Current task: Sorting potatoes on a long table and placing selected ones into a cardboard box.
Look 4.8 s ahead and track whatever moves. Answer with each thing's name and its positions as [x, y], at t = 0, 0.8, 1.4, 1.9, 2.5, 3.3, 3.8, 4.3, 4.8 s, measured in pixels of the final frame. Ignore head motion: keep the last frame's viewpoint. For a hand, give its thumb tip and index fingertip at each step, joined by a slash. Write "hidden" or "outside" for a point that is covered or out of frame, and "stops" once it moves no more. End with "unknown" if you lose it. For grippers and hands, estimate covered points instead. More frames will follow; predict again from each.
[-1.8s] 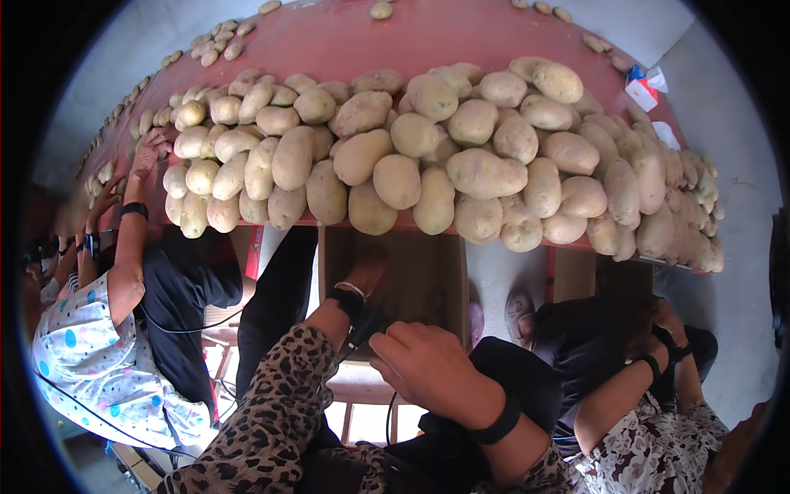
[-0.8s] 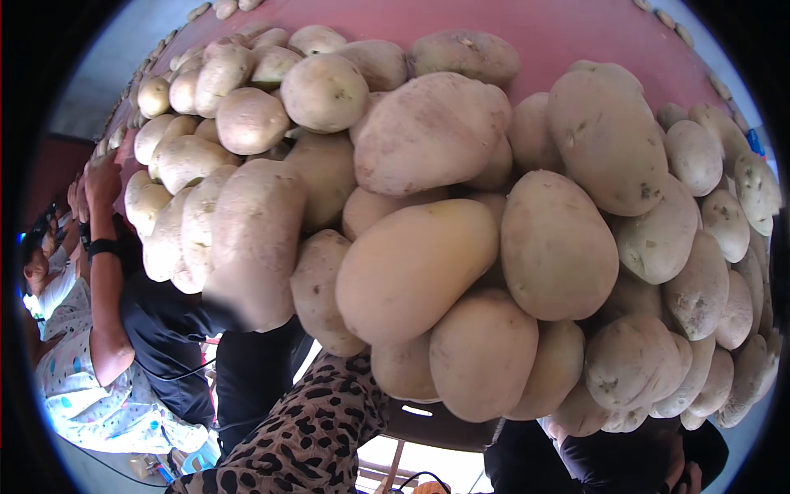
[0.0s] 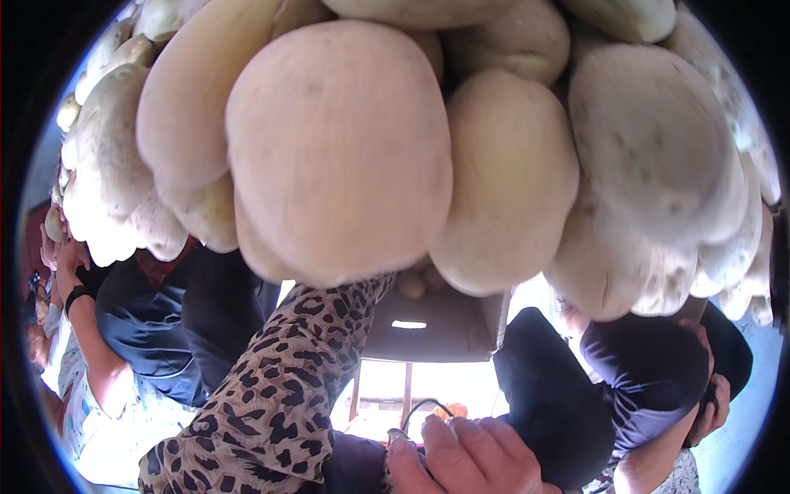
pale yellow potato: hidden hidden hidden hidden [309, 348] [112, 67] hidden hidden hidden
left hand: [405, 212]/[400, 212] [439, 262]/[432, 242] [434, 261]/[434, 236] [432, 262]/[433, 241] [295, 390]/[310, 305] unknown
right hand: [416, 478]/[405, 449] [418, 414]/[422, 398] [409, 430]/[403, 409] [395, 413]/[396, 392] [389, 377]/[400, 361] [373, 356]/[383, 336] [386, 356]/[396, 324] [395, 355]/[402, 327] [433, 355]/[452, 351]

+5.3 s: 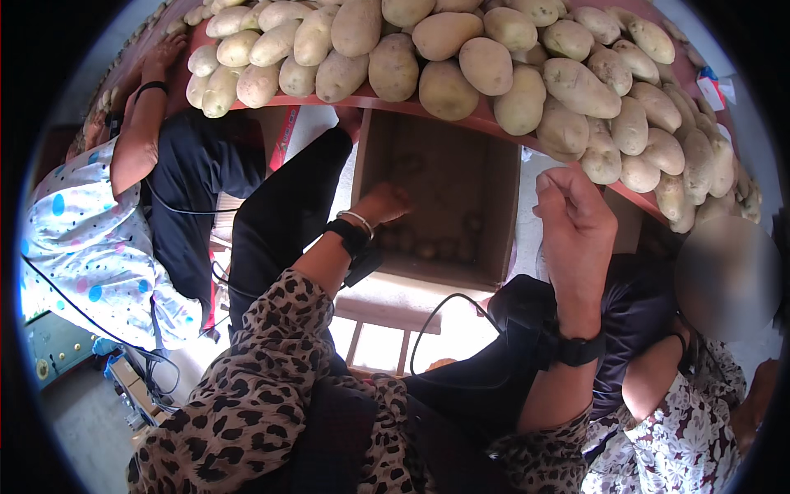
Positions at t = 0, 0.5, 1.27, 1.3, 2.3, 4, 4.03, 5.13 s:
left hand: [410, 204]/[407, 209] [474, 234]/[469, 228] [469, 231]/[464, 229] [468, 232]/[464, 230] [454, 246]/[451, 250] [465, 254]/[458, 266] [465, 254]/[458, 266] [474, 257]/[464, 263]
right hand: [542, 180]/[543, 183] [516, 207]/[527, 191] [487, 238]/[501, 218] [487, 241]/[500, 219] [501, 266]/[499, 225] [514, 273]/[513, 243] [515, 274]/[514, 244] [504, 273]/[500, 243]

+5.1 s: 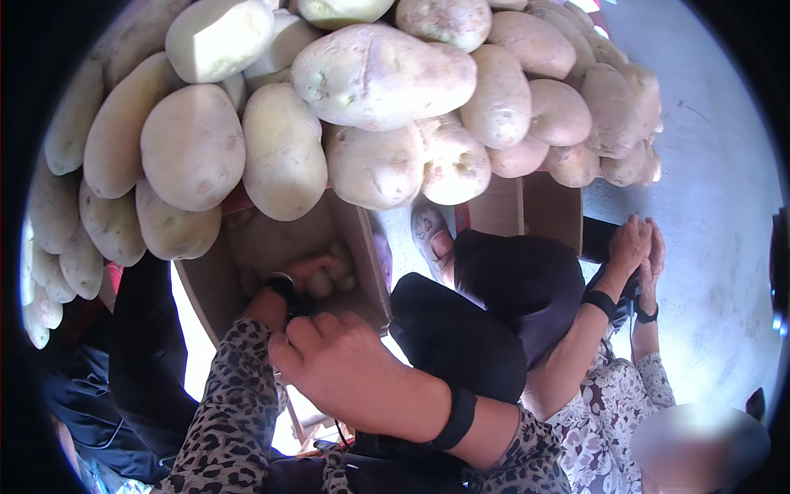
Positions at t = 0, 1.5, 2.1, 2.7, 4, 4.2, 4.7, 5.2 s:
large yellow potato: hidden [168, 281] [51, 250] [82, 230] hidden hidden hidden hidden
round brownish potato: hidden [201, 391] [108, 368] [120, 349] hidden hidden hidden hidden
small round potato: hidden [282, 319] [293, 297] [77, 135] hidden hidden hidden hidden
left hand: [337, 260]/[334, 263] [147, 343]/[199, 204] unknown
right hand: [308, 375]/[291, 346] [266, 346]/[255, 258] [280, 320]/[285, 244] unknown

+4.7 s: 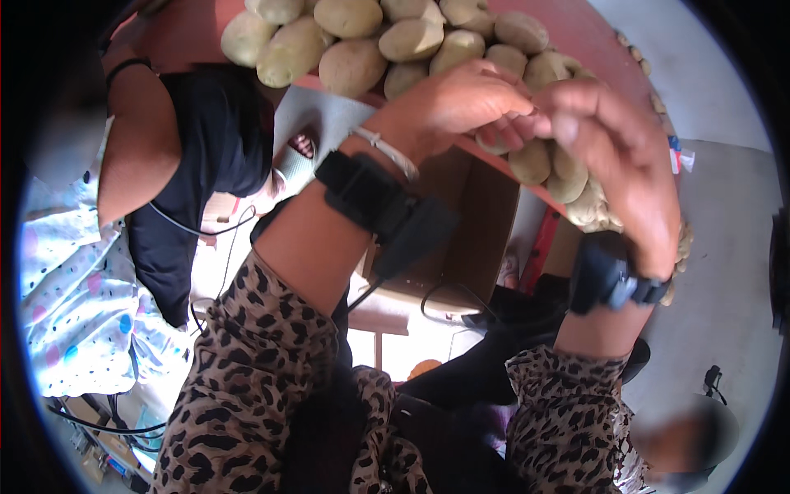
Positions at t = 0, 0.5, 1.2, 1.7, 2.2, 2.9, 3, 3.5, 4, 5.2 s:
round brownish potato: [528, 20] [506, 23] stops
long tan potato: hidden hidden hidden hidden [422, 231] [523, 6] outside [464, 3] outside hidden
oval yellow potato: hidden hidden hidden hidden [452, 54] [432, 24] [393, 15] outside hidden hidden
left hand: [535, 111]/[532, 123] [498, 138]/[483, 149] [468, 133]/[464, 137] [476, 139]/[468, 142] [499, 146]/[493, 147] outside outside outside outside outside
right hand: [557, 114]/[548, 104] [426, 228]/[428, 218] [391, 214]/[396, 202] [390, 241]/[393, 226] [414, 256]/[408, 233] [508, 20]/outside outside [432, 5]/outside outside [411, 245]/[416, 233]

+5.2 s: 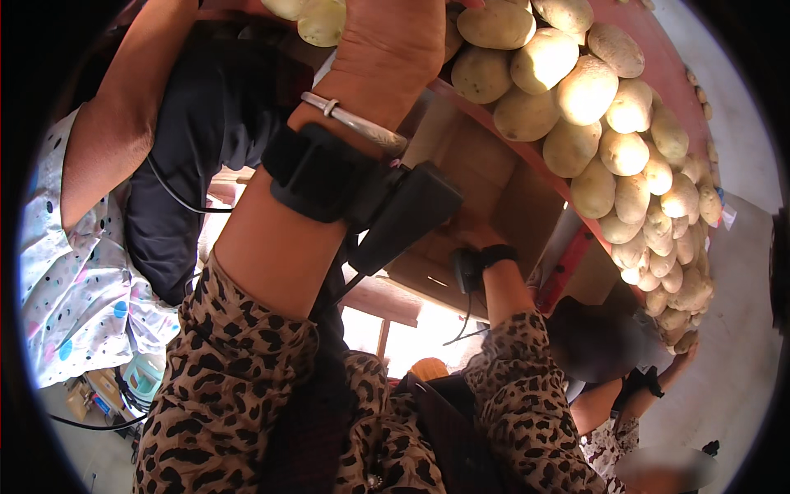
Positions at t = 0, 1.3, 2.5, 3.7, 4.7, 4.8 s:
round tan potato: hidden hidden [442, 222] hidden [435, 211] [458, 217]
right hand: [431, 233]/[437, 220] [397, 209]/[404, 203] [451, 241]/[448, 206] [403, 231]/[407, 219] [437, 234]/[435, 207] [460, 244]/[454, 202]

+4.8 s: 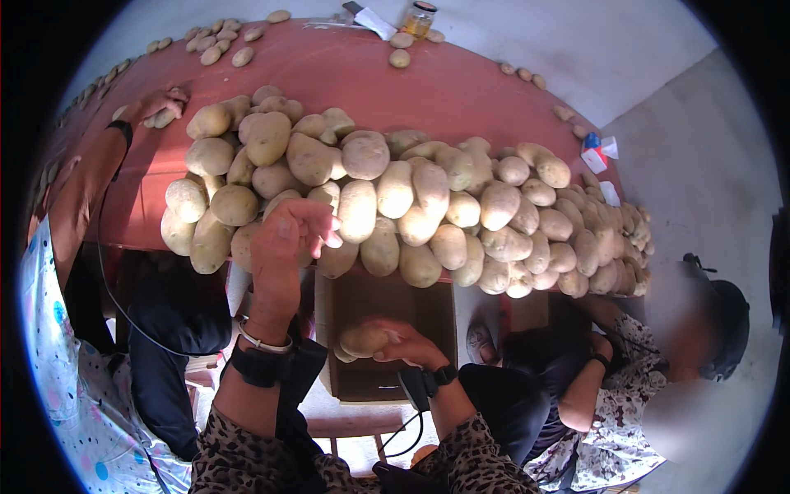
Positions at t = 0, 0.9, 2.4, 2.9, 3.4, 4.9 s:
round tan potato: [365, 338] [401, 260] [449, 305] [451, 303] [442, 304] [402, 318]
oblong yellow potato: [347, 352] [380, 279] [408, 300] [417, 285] [399, 265] [208, 159]
left hand: [283, 216]/[326, 213] [364, 215]/[408, 224] [429, 279]/[441, 274] [427, 254]/[437, 254] [406, 235]/[416, 228] [206, 154]/[197, 139]
right hand: [374, 357]/[360, 328] [399, 293]/[422, 231] [431, 327]/[447, 280] [435, 323]/[449, 279] [426, 322]/[439, 279] [397, 342]/[393, 297]

